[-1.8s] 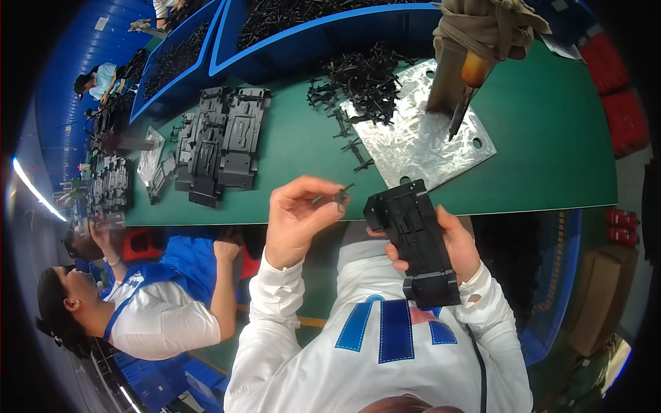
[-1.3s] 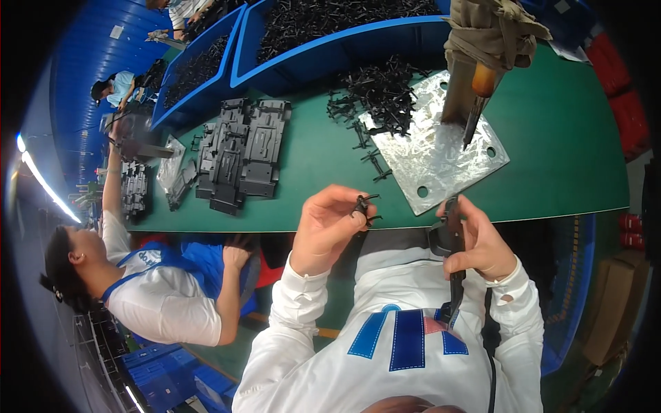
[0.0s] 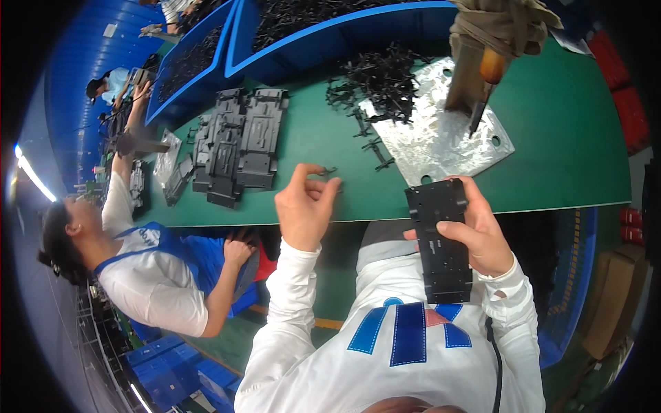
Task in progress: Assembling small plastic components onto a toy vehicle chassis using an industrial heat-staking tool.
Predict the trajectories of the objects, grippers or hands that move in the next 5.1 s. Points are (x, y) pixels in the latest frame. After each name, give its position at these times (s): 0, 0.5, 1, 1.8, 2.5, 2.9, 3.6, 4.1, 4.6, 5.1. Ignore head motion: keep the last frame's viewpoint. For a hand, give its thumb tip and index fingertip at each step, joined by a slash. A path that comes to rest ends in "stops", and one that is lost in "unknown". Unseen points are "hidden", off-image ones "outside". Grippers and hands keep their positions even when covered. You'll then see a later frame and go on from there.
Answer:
black plastic toy car chassis: (443, 241) (432, 249) (437, 252) (452, 255) (455, 256) (458, 256) (462, 257) (458, 245) (453, 234) (489, 224)
left hand: (334, 179)/(320, 173) (394, 242)/(419, 226) (404, 243)/(422, 229) (423, 273)/(445, 249) (429, 261)/(437, 244) (432, 256)/(442, 234) (442, 255)/(445, 241) (445, 255)/(445, 220) (445, 240)/(441, 202) (469, 210)/(463, 163)
right hand: (441, 227)/(437, 181) (426, 247)/(427, 196) (428, 258)/(426, 205) (455, 237)/(448, 228) (475, 230)/(465, 226) (479, 231)/(473, 221) (482, 236)/(477, 226) (471, 219)/(474, 178) (442, 256)/(445, 223) (498, 192)/(474, 169)

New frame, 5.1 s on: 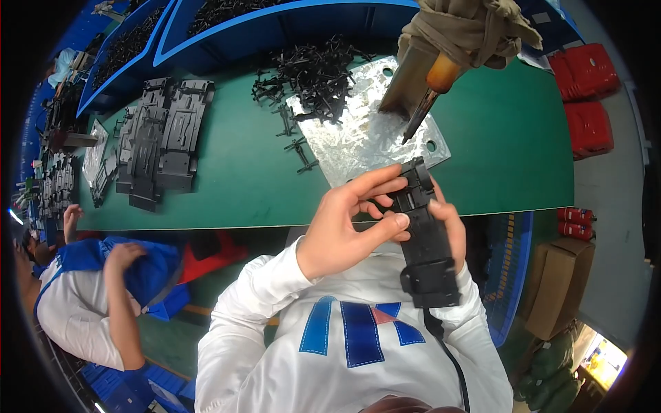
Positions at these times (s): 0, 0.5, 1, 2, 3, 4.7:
black plastic toy car chassis: (422, 233) (419, 217) stops
left hand: (401, 220)/(397, 170) (383, 180)/(368, 156) (379, 176)/(372, 149) (375, 173)/(370, 151) unknown
right hand: (433, 201)/(409, 174) (429, 175)/(388, 166) (431, 173)/(386, 163) stops

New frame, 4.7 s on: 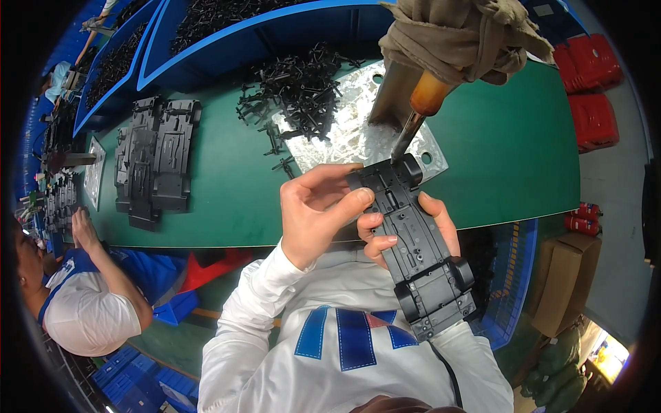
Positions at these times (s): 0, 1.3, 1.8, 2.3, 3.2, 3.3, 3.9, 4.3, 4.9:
black plastic toy car chassis: (411, 242) (410, 243) (409, 243) (410, 243) (417, 235) (418, 236) (419, 234) (422, 235) (425, 235)

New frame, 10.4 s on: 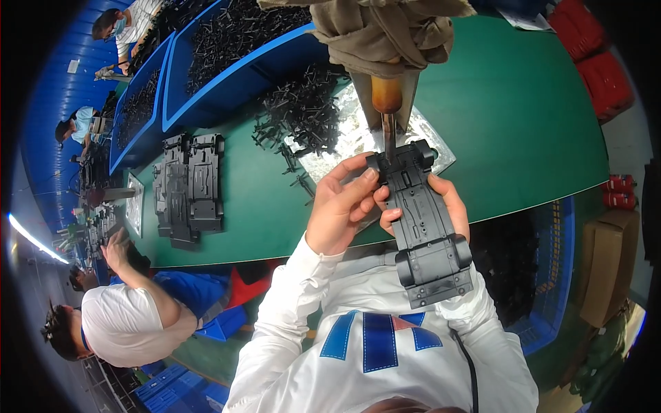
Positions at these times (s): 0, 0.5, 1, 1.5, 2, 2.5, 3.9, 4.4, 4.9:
left hand: (369, 173)/(371, 160) (368, 161)/(374, 150) (368, 158)/(372, 147) stops
right hand: (433, 172)/(394, 168) (432, 164)/(395, 155) (432, 161)/(395, 152) unknown

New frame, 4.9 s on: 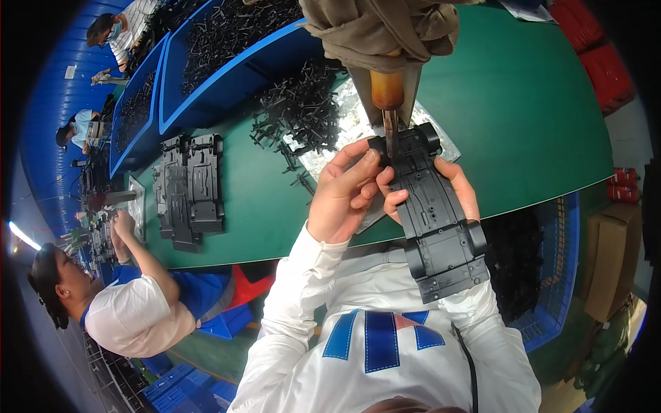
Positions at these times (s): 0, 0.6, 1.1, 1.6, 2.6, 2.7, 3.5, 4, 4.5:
black plastic toy car chassis: (430, 206) (432, 205) (421, 225) (410, 231) (399, 232) (399, 232) (394, 219) stops
left hand: (364, 154)/(371, 140) (371, 157)/(373, 145) (365, 177)/(366, 164) (355, 192)/(356, 176) (346, 186)/(348, 174) (347, 184)/(348, 173) (338, 164)/(342, 151) stops

